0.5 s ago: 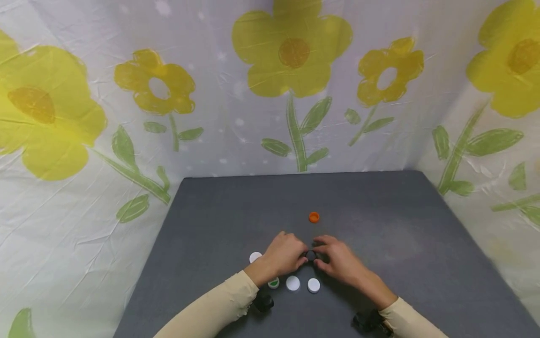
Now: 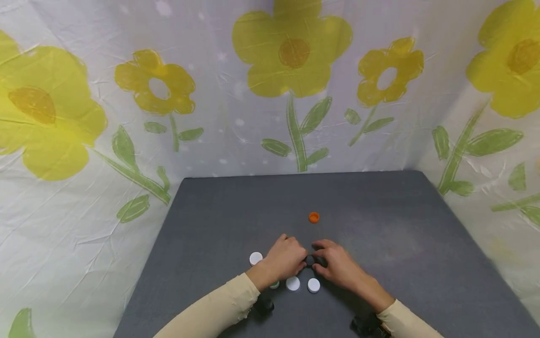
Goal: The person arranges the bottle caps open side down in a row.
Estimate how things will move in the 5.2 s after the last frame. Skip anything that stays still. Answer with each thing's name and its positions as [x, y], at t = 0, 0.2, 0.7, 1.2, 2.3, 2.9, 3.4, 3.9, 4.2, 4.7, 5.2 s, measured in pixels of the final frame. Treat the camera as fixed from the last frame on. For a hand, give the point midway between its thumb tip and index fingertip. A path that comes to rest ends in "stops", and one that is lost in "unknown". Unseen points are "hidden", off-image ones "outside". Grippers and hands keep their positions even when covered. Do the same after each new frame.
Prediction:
orange bottle cap: [314, 217] [314, 217] [314, 217] [314, 217] [313, 217] [310, 217] [304, 223] [297, 233] [294, 238] [294, 234] [299, 235]
left hand: [298, 261] [295, 255] [300, 222] [305, 213] [307, 216] [302, 217] [297, 223] [290, 233] [288, 237] [287, 235] [292, 235]
right hand: [307, 259] [309, 254] [316, 225] [315, 214] [311, 216] [306, 217] [300, 224] [295, 235] [292, 238] [294, 230] [296, 235]

